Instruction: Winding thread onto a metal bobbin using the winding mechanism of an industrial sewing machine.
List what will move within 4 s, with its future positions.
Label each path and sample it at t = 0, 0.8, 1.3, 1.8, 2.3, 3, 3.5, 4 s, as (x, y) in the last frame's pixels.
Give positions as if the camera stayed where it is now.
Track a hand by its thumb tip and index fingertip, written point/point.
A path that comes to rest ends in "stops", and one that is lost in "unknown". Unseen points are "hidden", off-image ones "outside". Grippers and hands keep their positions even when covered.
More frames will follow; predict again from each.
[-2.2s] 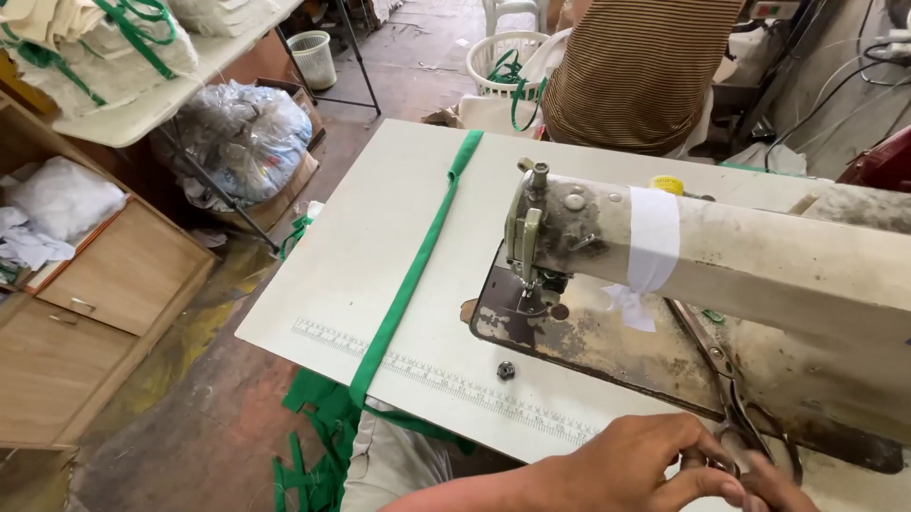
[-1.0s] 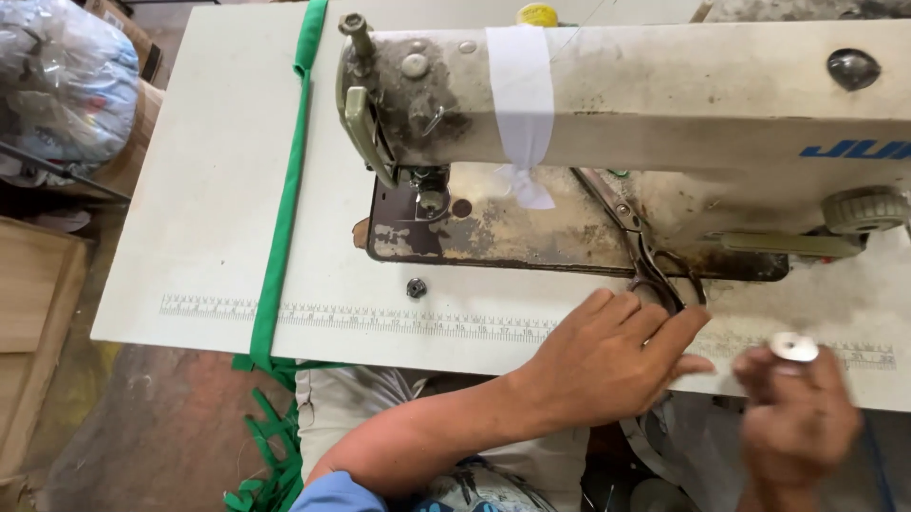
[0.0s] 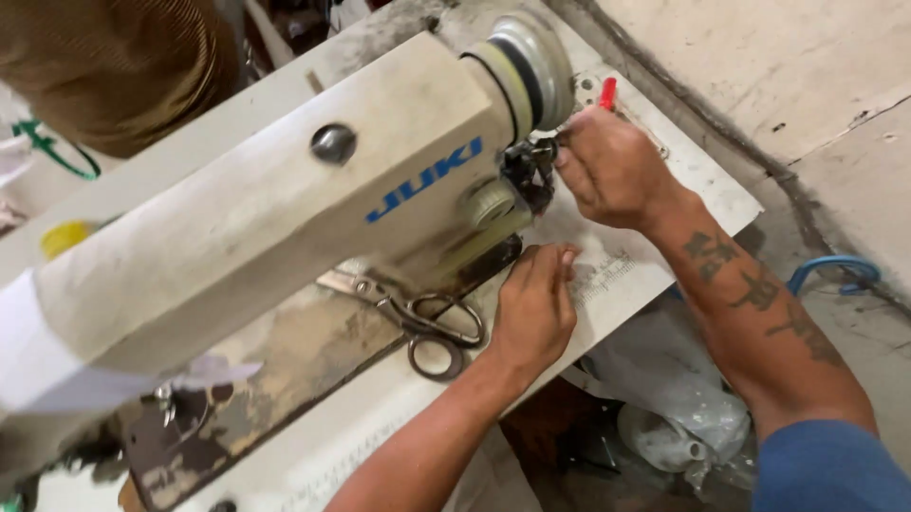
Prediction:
small metal bobbin: (549, 142) (536, 144) (519, 146) (535, 147) (530, 150) (533, 151) hidden hidden
left hand: (564, 259)/(577, 256) (552, 256)/(569, 257) (549, 248)/(563, 252) (554, 247)/(569, 254) (559, 246)/(572, 256) (551, 259)/(561, 254) (566, 257)/(564, 260) (569, 267)/(575, 234)
right hand: (553, 152)/(561, 148) (550, 144)/(563, 138) (536, 140)/(551, 143) (552, 143)/(553, 139) (546, 141)/(557, 140) (538, 141)/(548, 139) unknown

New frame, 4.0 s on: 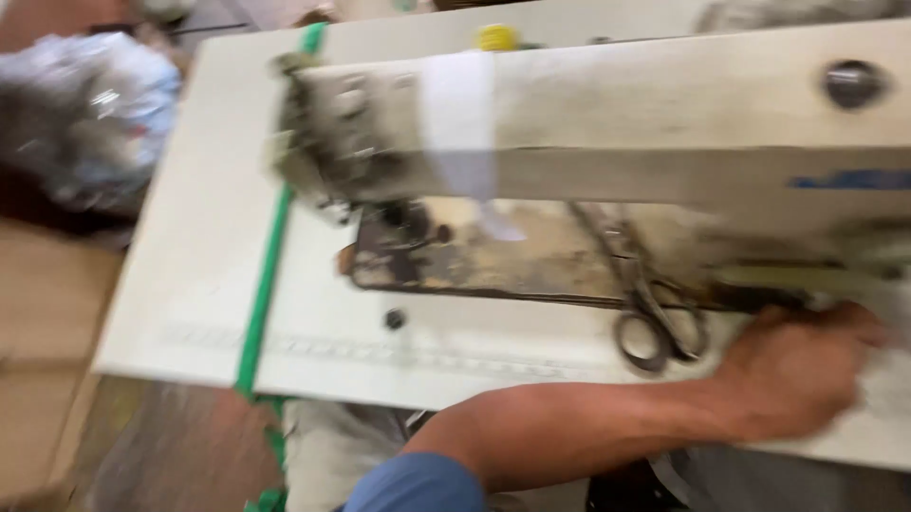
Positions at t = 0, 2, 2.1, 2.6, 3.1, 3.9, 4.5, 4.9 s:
left hand: (842, 372)/(879, 345) (854, 418)/(828, 359) (880, 402)/(836, 369) (881, 403)/(870, 355) (834, 377)/(857, 354) (826, 366)/(843, 367) (835, 362)/(847, 368) (865, 365)/(849, 371)

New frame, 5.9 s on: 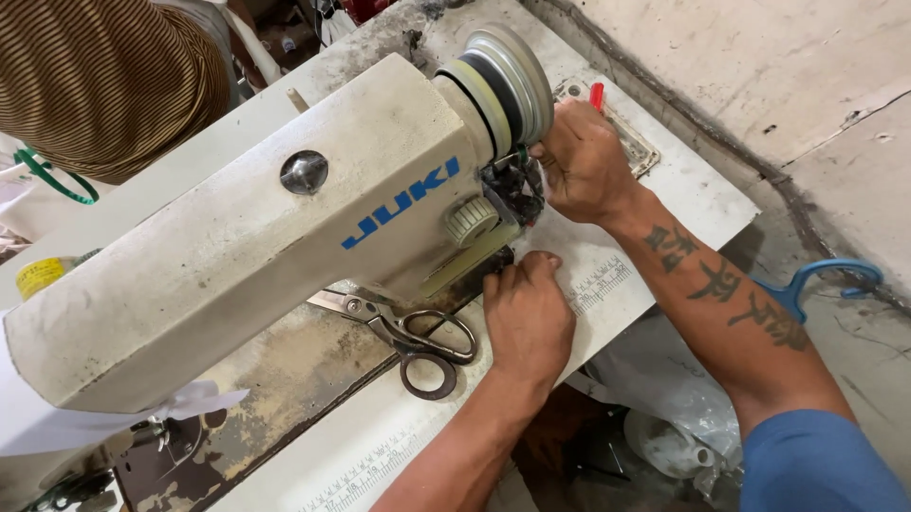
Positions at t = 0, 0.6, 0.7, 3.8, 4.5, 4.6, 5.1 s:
small metal bobbin: (522, 155) (523, 155) (523, 156) (559, 139) (549, 145) (546, 147) (536, 153)
left hand: (549, 261)/(544, 267) (533, 266)/(530, 276) (531, 265)/(527, 276) (553, 274)/(539, 271) (553, 274)/(542, 274) (553, 276)/(543, 269) (535, 276)/(538, 273)
right hand: (531, 146)/(541, 148) (530, 145)/(540, 149) (530, 142)/(542, 150) (570, 133)/(565, 123) (577, 140)/(562, 123) (584, 152)/(573, 151) (545, 143)/(554, 148)

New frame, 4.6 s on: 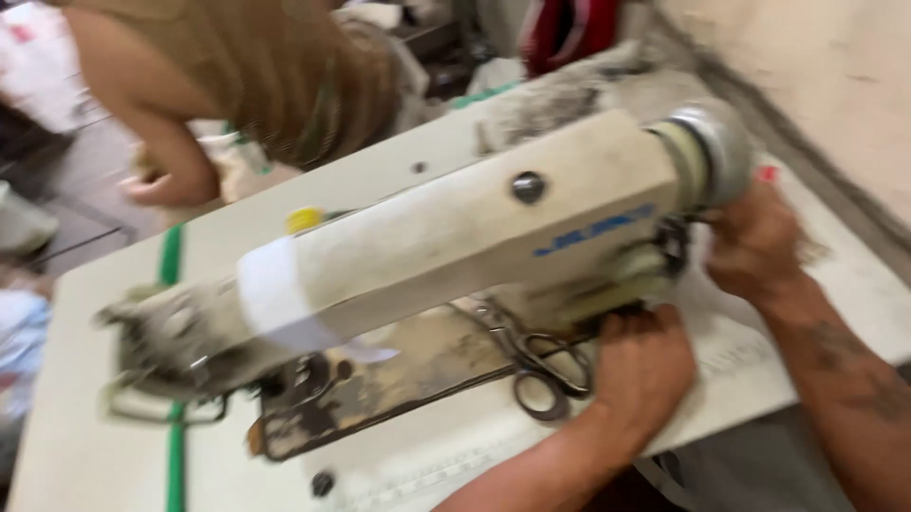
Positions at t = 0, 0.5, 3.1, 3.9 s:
small metal bobbin: (691, 208) (682, 211) (719, 193) (687, 201)
left hand: (672, 333)/(663, 324) (656, 327)/(659, 326) (673, 320)/(656, 310) (655, 306)/(652, 313)
right hand: (729, 222)/(718, 219) (695, 203)/(702, 211) (732, 212)/(720, 197) (704, 190)/(701, 192)

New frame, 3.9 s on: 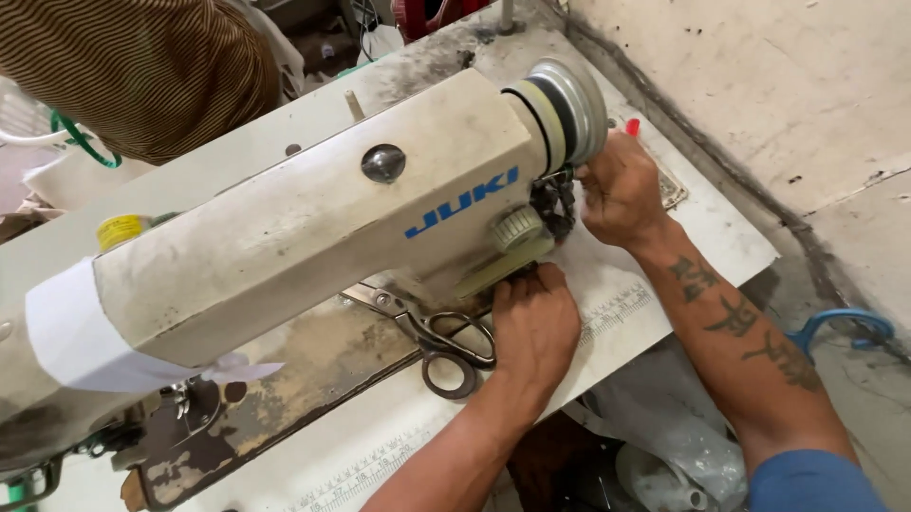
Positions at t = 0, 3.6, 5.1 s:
right hand: (579, 163)/(578, 165) (610, 184)/(581, 152) (596, 163)/(595, 175)

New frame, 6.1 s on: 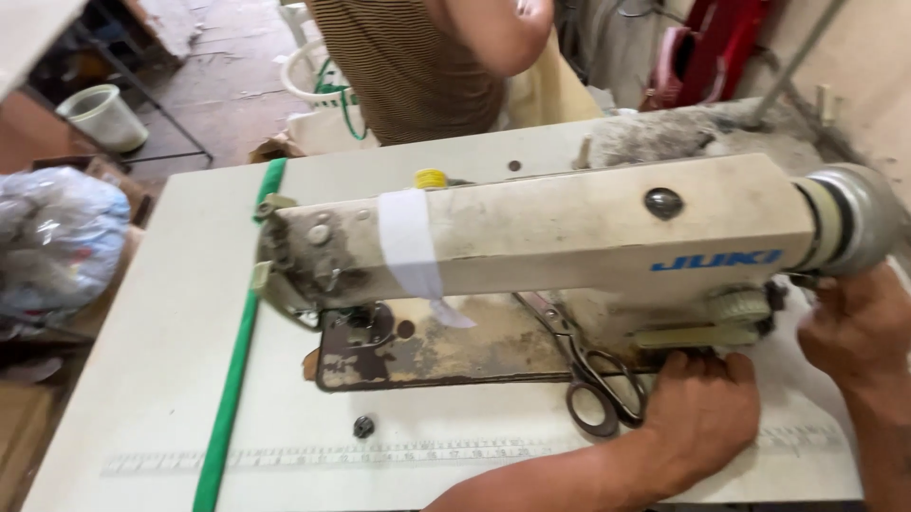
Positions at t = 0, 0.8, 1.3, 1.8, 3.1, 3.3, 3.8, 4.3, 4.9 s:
small metal bobbin: (807, 282) (784, 278) (780, 276) (793, 277) (797, 279) (791, 276) (794, 277) (802, 282) (789, 278)
left hand: (739, 389)/(724, 372) (718, 375)/(715, 376) (721, 372)/(717, 376) (724, 377)/(723, 372) (725, 375)/(721, 369) (716, 374)/(717, 369) (726, 373)/(725, 368) (738, 373)/(734, 351) (740, 363)/(732, 361)
right hand: (830, 281)/(821, 271) (801, 269)/(798, 279) (801, 271)/(800, 286) (810, 272)/(806, 276) (816, 270)/(813, 275) (806, 270)/(802, 278) (809, 273)/(808, 278) (827, 279)/(818, 271) (806, 271)/(802, 277)

